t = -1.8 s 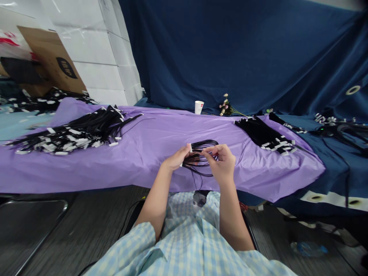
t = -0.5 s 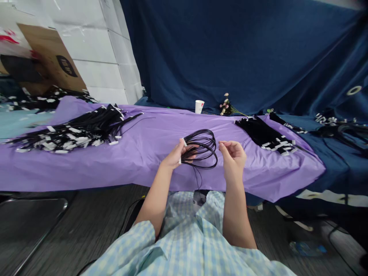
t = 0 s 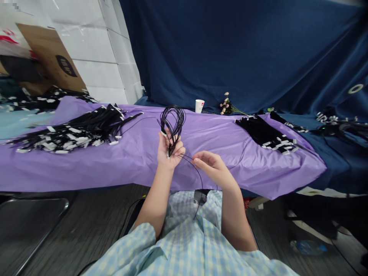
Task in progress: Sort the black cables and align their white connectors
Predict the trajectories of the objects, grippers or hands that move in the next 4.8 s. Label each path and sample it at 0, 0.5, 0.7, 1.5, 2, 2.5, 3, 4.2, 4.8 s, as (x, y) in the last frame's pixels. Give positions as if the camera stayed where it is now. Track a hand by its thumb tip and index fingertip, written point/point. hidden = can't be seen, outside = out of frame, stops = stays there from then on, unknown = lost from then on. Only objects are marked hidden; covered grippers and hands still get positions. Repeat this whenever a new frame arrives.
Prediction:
black cable harness with white connectors: (172, 129) (167, 131) (166, 133) (161, 147) (176, 139) (195, 144) (202, 158) stops
left hand: (161, 133)/(169, 132) (158, 132)/(169, 142) (157, 134)/(168, 141) (152, 138)/(167, 153) (153, 134)/(171, 142) (169, 132)/(190, 144) (192, 144)/(198, 160) (191, 145)/(196, 163) (191, 145)/(199, 164)
right hand: (194, 160)/(192, 160) (192, 168)/(191, 167) (187, 180)/(188, 171) (196, 169)/(194, 169) (225, 178)/(218, 175) (246, 154)/(239, 149) (219, 155)/(219, 155) (214, 154)/(212, 156) (214, 154)/(212, 157)

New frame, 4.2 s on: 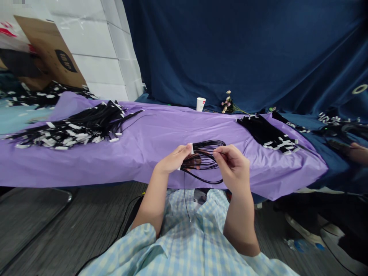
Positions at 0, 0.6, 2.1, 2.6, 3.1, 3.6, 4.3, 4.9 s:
black cable harness with white connectors: (202, 159) (202, 159) (183, 130) (184, 130) (197, 137) (207, 153) (205, 160) (206, 161)
left hand: (193, 144)/(197, 162) (192, 143)/(200, 162) (160, 125)/(179, 124) (159, 126)/(180, 128) (175, 129)/(193, 137) (193, 139)/(203, 151) (196, 146)/(204, 162) (197, 147)/(196, 166)
right hand: (216, 153)/(214, 155) (215, 153)/(213, 155) (199, 163)/(196, 155) (225, 150)/(217, 145) (234, 145)/(227, 142) (255, 146)/(255, 142) (218, 155)/(217, 157) (220, 156)/(219, 160)

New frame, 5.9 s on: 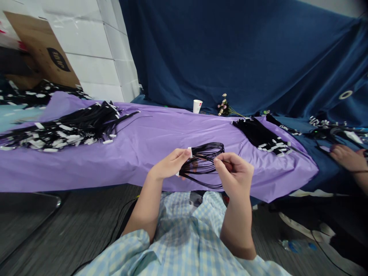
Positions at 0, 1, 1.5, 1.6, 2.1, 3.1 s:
black cable harness with white connectors: (202, 163) (202, 165) (199, 162) (198, 161) (198, 146) (228, 116)
left hand: (193, 149)/(192, 168) (194, 151)/(192, 167) (192, 151)/(189, 166) (191, 150)/(189, 165) (194, 133)/(194, 150) (221, 119)/(220, 120)
right hand: (217, 160)/(215, 163) (215, 160)/(213, 163) (211, 157)/(210, 162) (209, 155)/(207, 158) (202, 139)/(200, 141) (244, 102)/(248, 111)

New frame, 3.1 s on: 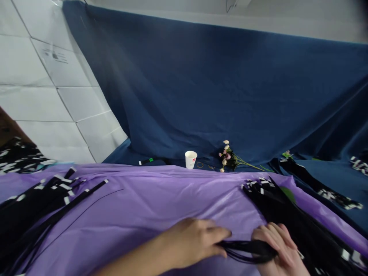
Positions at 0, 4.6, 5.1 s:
black cable harness with white connectors: hidden (75, 147) (145, 157)
left hand: (231, 266)/(230, 241) (85, 149)/(78, 132) (148, 148)/(144, 143)

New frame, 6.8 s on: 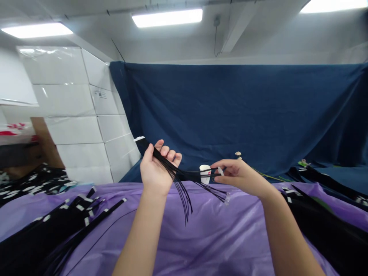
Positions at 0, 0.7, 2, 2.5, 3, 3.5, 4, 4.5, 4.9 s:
black cable harness with white connectors: (175, 173) (189, 174) (200, 198) (194, 172) (215, 163) (205, 171) (196, 181) (195, 179) (200, 177)
left hand: (154, 145)/(162, 143) (171, 145)/(179, 146) (200, 149)/(209, 149) (164, 143)/(174, 139) (183, 145)/(191, 151) (178, 150)/(194, 153) (186, 144)/(186, 158) (178, 139)/(182, 153) (186, 143)/(192, 159)
right hand: (214, 177)/(210, 168) (238, 160)/(234, 145) (198, 164)/(206, 164) (186, 171)/(191, 182) (207, 163)/(217, 177) (202, 174)/(212, 186) (213, 163)/(210, 178) (198, 183)/(201, 182) (205, 162)/(209, 169)

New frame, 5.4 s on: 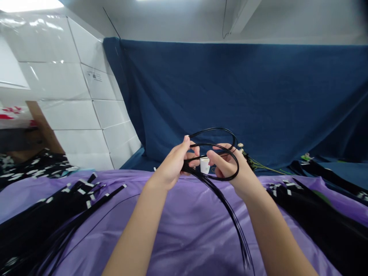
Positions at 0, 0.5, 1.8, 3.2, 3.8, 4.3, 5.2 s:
black cable harness with white connectors: (208, 165) (207, 163) (203, 164) (203, 166) (204, 168) (208, 168) (194, 158)
left hand: (190, 134)/(196, 156) (189, 132)/(195, 149) (184, 132)/(188, 150) (189, 130)/(194, 152) (194, 133)/(195, 151) (196, 134)/(198, 149) (174, 125)/(180, 140)
right hand: (207, 149)/(214, 149) (211, 172)/(208, 191) (208, 158)/(204, 176) (199, 168)/(197, 165) (202, 166)/(202, 166) (207, 157)/(206, 153) (212, 163)/(212, 172)

